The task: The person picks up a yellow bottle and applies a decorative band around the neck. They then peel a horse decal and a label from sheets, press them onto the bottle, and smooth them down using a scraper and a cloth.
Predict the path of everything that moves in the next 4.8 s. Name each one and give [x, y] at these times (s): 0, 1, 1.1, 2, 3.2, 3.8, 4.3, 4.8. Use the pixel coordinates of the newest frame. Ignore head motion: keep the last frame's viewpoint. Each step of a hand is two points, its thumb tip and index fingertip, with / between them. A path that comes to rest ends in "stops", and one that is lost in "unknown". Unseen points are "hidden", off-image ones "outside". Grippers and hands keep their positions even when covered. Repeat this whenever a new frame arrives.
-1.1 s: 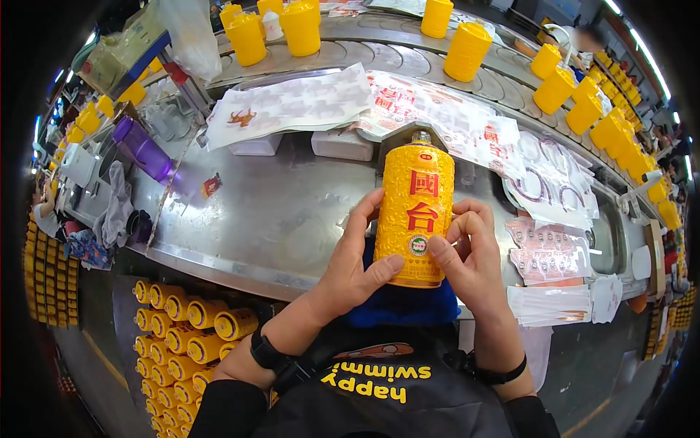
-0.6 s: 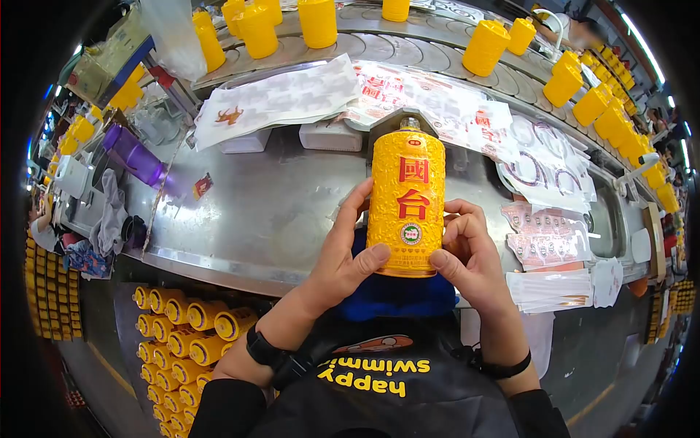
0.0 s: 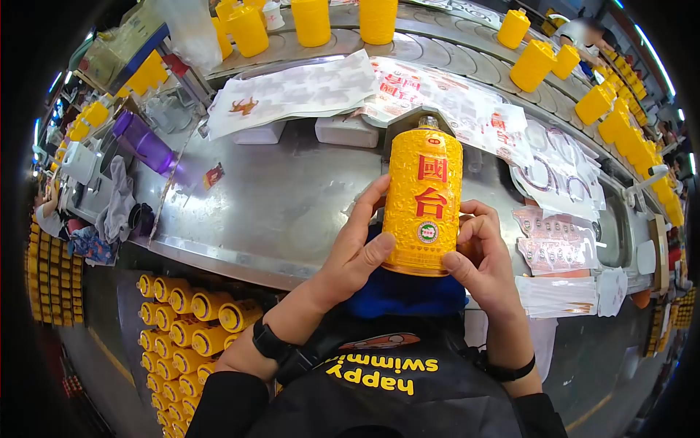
yellow bottle with red characters: [423, 199] [424, 198] [426, 201] [423, 200] [429, 204] [439, 204] [436, 203] [429, 201]
flat tan scraper: hidden hidden hidden [474, 256] [467, 276] [483, 263] [458, 289] [441, 266]
left hand: [398, 240]/[385, 179] [401, 244]/[386, 180] [409, 250]/[388, 181] [413, 247]/[387, 179] [403, 295]/[422, 268] [423, 285]/[443, 273] [415, 278]/[423, 244] [413, 274]/[397, 197]
right hand: [442, 257]/[462, 241] [444, 253]/[459, 239] [446, 257]/[461, 242] [472, 241]/[478, 236] [474, 253]/[472, 250] [484, 263]/[493, 249] [466, 293]/[477, 286] [457, 296]/[460, 291]

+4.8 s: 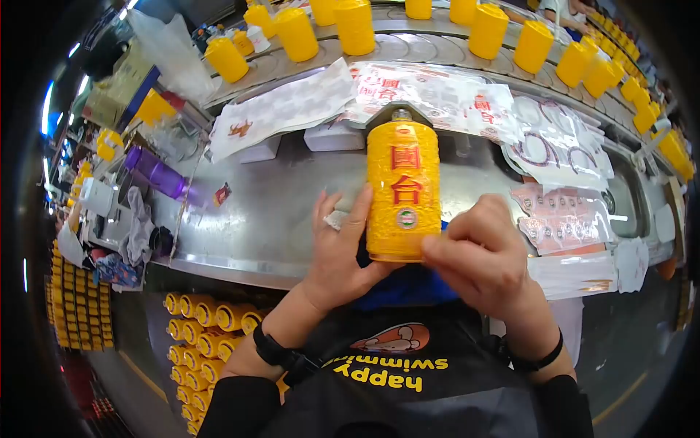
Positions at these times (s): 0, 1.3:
flat tan scraper: [409, 246] [476, 226]
right hand: [433, 276]/[429, 269] [480, 208]/[486, 203]

